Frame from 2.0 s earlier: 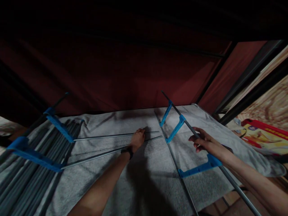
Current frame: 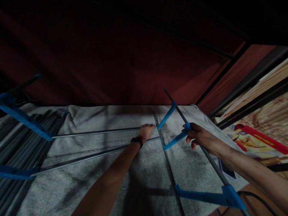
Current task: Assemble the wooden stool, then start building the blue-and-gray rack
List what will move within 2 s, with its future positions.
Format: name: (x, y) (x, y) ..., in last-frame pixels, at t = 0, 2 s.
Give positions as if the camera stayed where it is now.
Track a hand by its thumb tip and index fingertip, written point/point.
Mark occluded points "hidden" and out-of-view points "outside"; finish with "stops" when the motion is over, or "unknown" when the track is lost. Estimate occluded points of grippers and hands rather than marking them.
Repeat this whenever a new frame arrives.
blue-and-gray rack side frame: (188, 161) (184, 155)
left hand: (149, 130)/(155, 127) (155, 145)/(161, 141)
right hand: (187, 134)/(186, 129) (185, 127)/(184, 122)

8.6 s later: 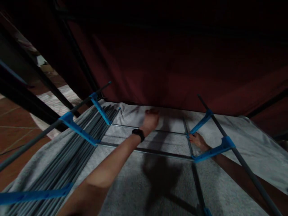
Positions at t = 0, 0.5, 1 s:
blue-and-gray rack side frame: (225, 177) (224, 179) (222, 183)

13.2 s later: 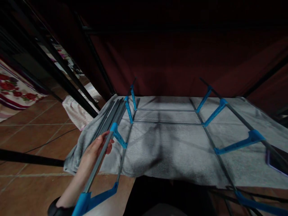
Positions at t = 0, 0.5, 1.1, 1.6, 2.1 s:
left hand: (106, 138)/(111, 133) (127, 149)/(126, 147) (127, 148)/(127, 150) (127, 149)/(126, 151) (129, 147)/(126, 145)

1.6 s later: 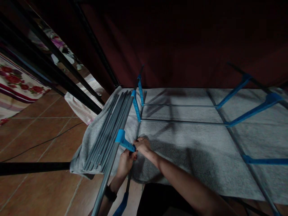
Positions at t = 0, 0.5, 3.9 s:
blue-and-gray rack side frame: (131, 124) (127, 124) (122, 140)
left hand: (136, 152)/(135, 154) (139, 151)/(134, 146) (124, 139)/(125, 133)
right hand: (135, 141)/(135, 144) (156, 149)/(153, 147) (196, 157)/(191, 151)

